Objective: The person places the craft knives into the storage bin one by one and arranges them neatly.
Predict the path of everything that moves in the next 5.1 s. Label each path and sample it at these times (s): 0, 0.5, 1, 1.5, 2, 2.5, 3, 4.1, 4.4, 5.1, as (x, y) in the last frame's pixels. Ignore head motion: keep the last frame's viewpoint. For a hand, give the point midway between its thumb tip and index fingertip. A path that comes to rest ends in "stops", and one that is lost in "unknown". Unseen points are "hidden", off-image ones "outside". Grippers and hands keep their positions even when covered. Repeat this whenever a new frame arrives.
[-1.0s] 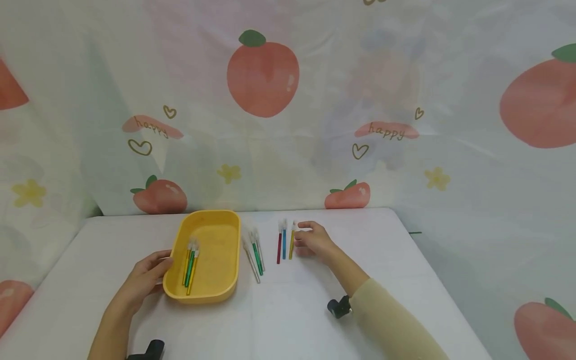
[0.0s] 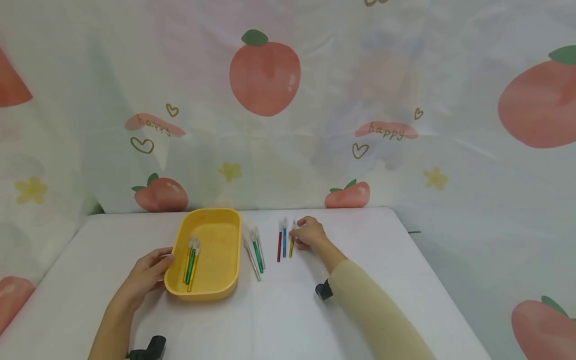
gold craft knife: (292, 239) (296, 242) (297, 243) (283, 244) (259, 242) (233, 243) (220, 248) (200, 259) (199, 266) (197, 269)
right hand: (304, 229) (305, 231) (306, 230) (292, 231) (267, 228) (241, 230) (228, 236) (212, 245) (212, 252) (215, 254)

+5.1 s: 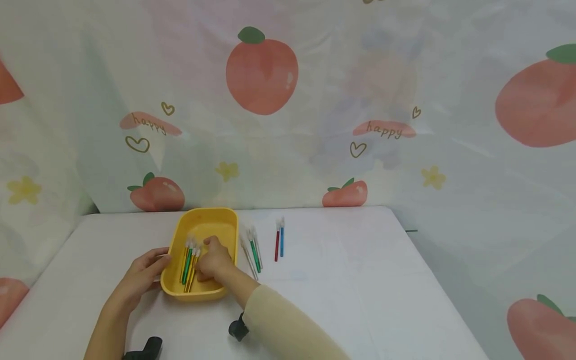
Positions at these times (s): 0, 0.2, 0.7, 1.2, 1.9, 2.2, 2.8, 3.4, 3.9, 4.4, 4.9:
silver craft knife: (248, 259) (248, 259) (248, 259) (248, 259) (248, 259) (248, 259) (254, 260) (257, 251) (262, 255) (257, 254) (241, 252)
right hand: (212, 254) (209, 249) (208, 240) (233, 223) (258, 226) (255, 236) (257, 250) (259, 250) (263, 245) (255, 243) (247, 240)

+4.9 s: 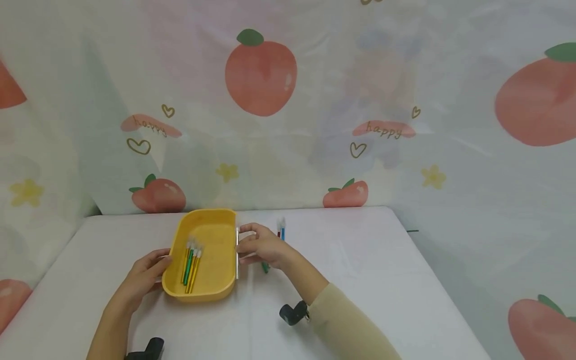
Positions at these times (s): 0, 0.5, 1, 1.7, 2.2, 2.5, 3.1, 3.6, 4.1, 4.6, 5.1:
silver craft knife: (238, 251) (229, 250) (221, 252) (207, 256) (204, 258) (203, 263) (198, 269) stops
right hand: (247, 240) (237, 242) (230, 243) (218, 245) (215, 246) (216, 252) (220, 256) (217, 254) (218, 235) (237, 223) (254, 224)

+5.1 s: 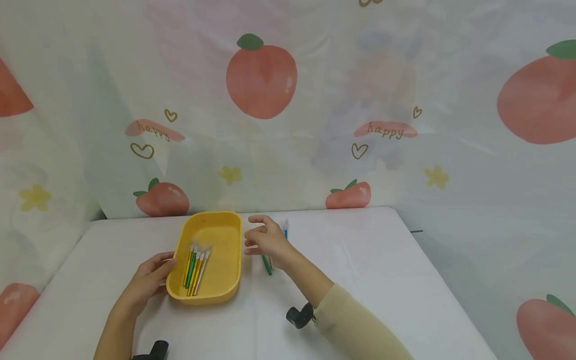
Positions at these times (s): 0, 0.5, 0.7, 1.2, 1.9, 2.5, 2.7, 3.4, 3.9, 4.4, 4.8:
green craft knife: (266, 264) (266, 264) (266, 264) (266, 264) (263, 255) (263, 255) (263, 254) (255, 250) (244, 247) (227, 250) (220, 252)
right hand: (256, 227) (267, 231) (269, 234) (273, 243) (275, 242) (270, 248) (270, 247) (264, 240) (252, 238) (237, 242) (229, 244)

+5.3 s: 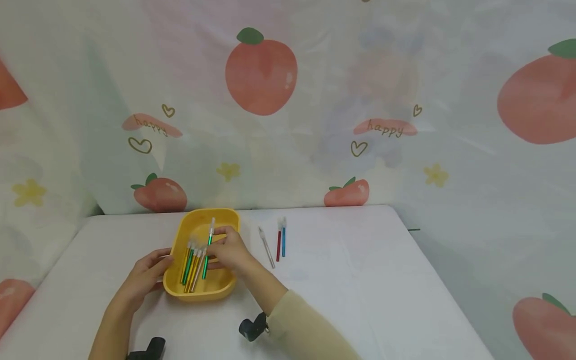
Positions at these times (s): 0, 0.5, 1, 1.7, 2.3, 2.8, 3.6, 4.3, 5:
green craft knife: (208, 250) (198, 260) (200, 267) (200, 270) (204, 267) stops
right hand: (218, 242) (212, 251) (213, 257) (216, 259) (232, 233) (268, 223) (280, 236) (275, 239) (274, 239)

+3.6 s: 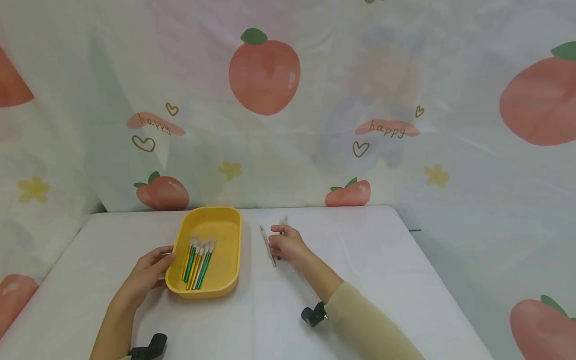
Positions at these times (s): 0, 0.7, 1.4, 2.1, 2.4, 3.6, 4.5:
silver craft knife: (268, 246) (268, 245) (267, 246) (263, 244) (250, 238) (195, 257) (187, 269)
right hand: (281, 235) (277, 238) (276, 239) (271, 234) (260, 227) (205, 249) (200, 260)

